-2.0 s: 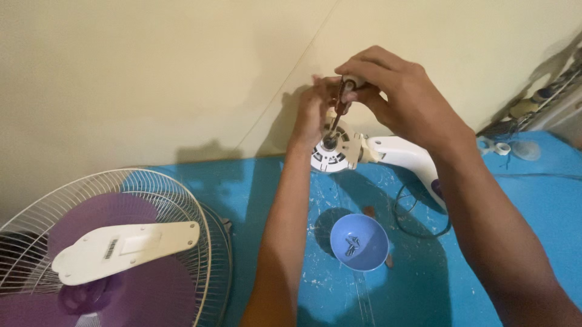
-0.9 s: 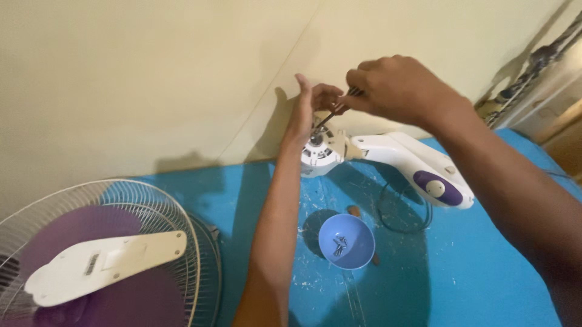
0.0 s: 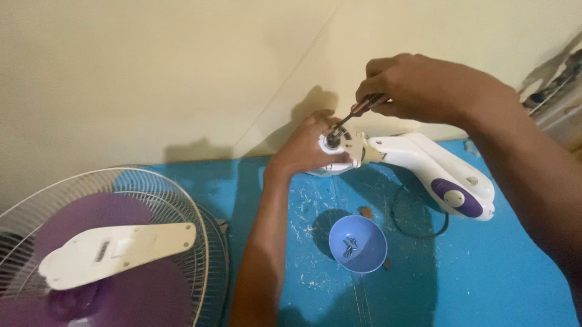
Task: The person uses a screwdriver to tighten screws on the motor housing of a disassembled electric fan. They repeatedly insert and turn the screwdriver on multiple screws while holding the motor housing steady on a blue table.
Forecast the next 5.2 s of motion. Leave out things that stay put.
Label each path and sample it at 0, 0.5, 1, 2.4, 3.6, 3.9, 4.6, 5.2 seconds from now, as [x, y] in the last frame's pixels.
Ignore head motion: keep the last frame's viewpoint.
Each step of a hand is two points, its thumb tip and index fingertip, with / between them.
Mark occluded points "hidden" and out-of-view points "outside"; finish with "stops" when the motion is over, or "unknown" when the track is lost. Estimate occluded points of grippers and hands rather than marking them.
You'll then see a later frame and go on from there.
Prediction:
screwdriver with red and black handle: [362, 106] [359, 105] [365, 111] [365, 103] [420, 238] [417, 243] [413, 244] [418, 245]
white fan motor housing with arm: [382, 149] [384, 154] [385, 151] [385, 155] [395, 183] stops
left hand: [353, 162]/[341, 124] [346, 179]/[328, 118] [346, 178]/[324, 120] [346, 180]/[328, 124] [348, 227]/[332, 187] [347, 229]/[329, 188] [331, 252]/[333, 236] [387, 303]/[363, 262]
right hand: [368, 110]/[362, 101] [371, 105]/[364, 94] [372, 113]/[381, 107] [362, 111]/[382, 108] [431, 254]/[428, 238] [426, 260]/[427, 241] [422, 261]/[422, 244] [424, 263]/[426, 243]

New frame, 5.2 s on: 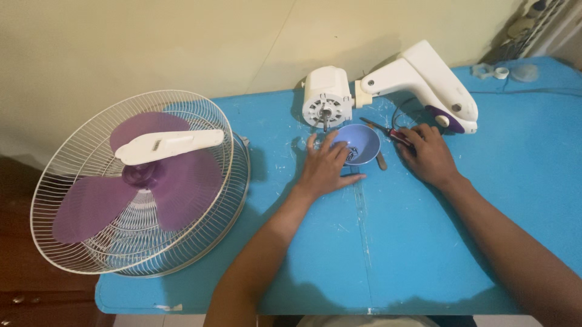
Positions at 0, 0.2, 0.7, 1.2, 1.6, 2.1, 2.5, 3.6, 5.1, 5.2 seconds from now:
small blue bowl of screws: [356, 144] [354, 143] [354, 143] [353, 141] [352, 142] [351, 142] [349, 142] [358, 144] [258, 129] [258, 129]
left hand: [364, 178]/[346, 150] [363, 177]/[347, 155] [361, 175]/[345, 155] [362, 174]/[347, 153] [357, 168]/[349, 152] [353, 167]/[348, 160] [352, 167]/[350, 160] [362, 170]/[363, 163] [318, 167]/[316, 160] [329, 159]/[327, 153]
right hand: [399, 148]/[401, 131] [399, 148]/[401, 131] [399, 148]/[402, 130] [400, 148]/[403, 130] [400, 148]/[403, 130] [400, 149]/[403, 131] [395, 150]/[400, 128] [377, 167]/[381, 156] [322, 154]/[319, 145] [331, 157]/[328, 147]

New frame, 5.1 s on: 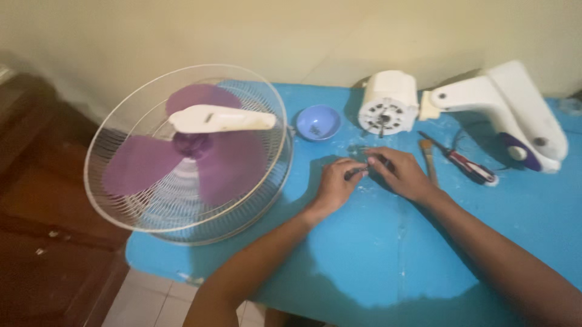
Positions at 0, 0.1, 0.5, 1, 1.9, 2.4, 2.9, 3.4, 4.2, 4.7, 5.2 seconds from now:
left hand: [365, 174]/[364, 167] [378, 169]/[377, 162] [391, 161]/[397, 157] [382, 148]/[378, 137] [385, 125]/[388, 119] [383, 120]/[383, 114] [382, 119]/[368, 101] [379, 120]/[360, 93] [377, 119]/[367, 100] [378, 116]/[366, 108] [377, 117]/[366, 102]
right hand: [372, 163]/[369, 152] [381, 167]/[378, 156] [400, 163]/[395, 157] [393, 164]/[394, 158] [394, 161]/[397, 151] [397, 158]/[398, 151] [400, 155]/[402, 148] [397, 156]/[401, 150] [404, 140]/[403, 134] stops

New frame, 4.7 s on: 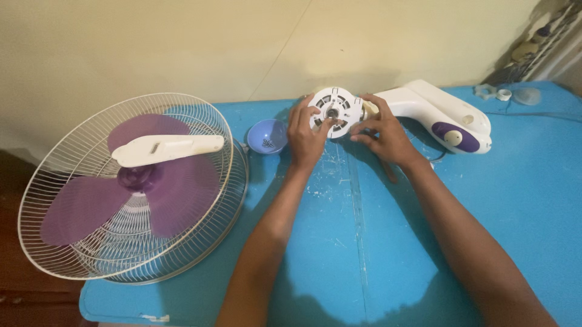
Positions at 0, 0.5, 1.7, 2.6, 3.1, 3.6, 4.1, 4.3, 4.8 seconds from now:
left hand: [330, 119]/[317, 113] [330, 120]/[317, 107] [338, 120]/[320, 108] [330, 118]/[319, 103] [330, 117]/[319, 101] [334, 116]/[322, 102] [336, 119]/[335, 116] stops
right hand: [355, 139]/[354, 133] [357, 137]/[356, 131] [358, 137]/[356, 130] [357, 137]/[356, 129] [355, 137]/[354, 130] [354, 137]/[355, 130] [350, 130]/[350, 122] [351, 129]/[350, 120] [350, 125]/[350, 117]

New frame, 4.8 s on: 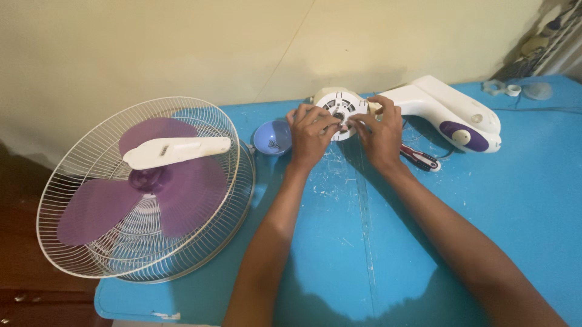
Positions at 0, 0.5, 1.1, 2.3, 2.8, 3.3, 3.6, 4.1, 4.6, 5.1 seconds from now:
screwdriver with red and black handle: [413, 154] [413, 154] [413, 154] [413, 154] [420, 157] [424, 142] [399, 139] [385, 133] stops
right hand: [353, 126]/[353, 118] [353, 123]/[350, 116] [352, 124]/[354, 118] [351, 124]/[352, 116] [397, 149]/[402, 138] [419, 150]/[414, 147] [400, 148]/[398, 136] [386, 140]/[383, 134] stops

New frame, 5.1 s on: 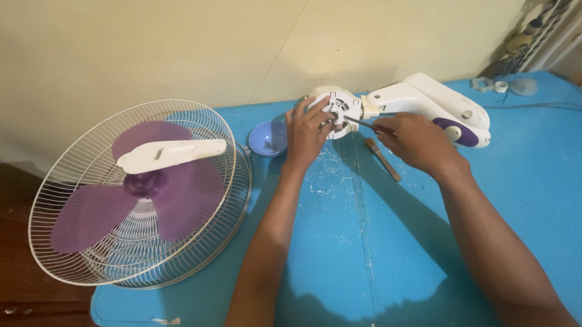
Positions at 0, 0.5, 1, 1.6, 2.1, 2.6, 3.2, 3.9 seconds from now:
screwdriver with red and black handle: [379, 128] [377, 125] [367, 128] [367, 139] [364, 132] [366, 127] [365, 137] [353, 175]
left hand: [334, 125]/[332, 120] [335, 125]/[335, 121] [335, 125]/[335, 119] [337, 125]/[334, 119] [336, 125]/[334, 120] [334, 125]/[333, 119] [330, 127]/[332, 122] [335, 158]/[335, 145]
right hand: [380, 136]/[377, 130] [383, 135]/[377, 126] [366, 147]/[363, 128] [371, 164]/[371, 142] [360, 155]/[362, 132] [364, 139]/[376, 132] [360, 154]/[378, 143] [353, 175]/[348, 177]

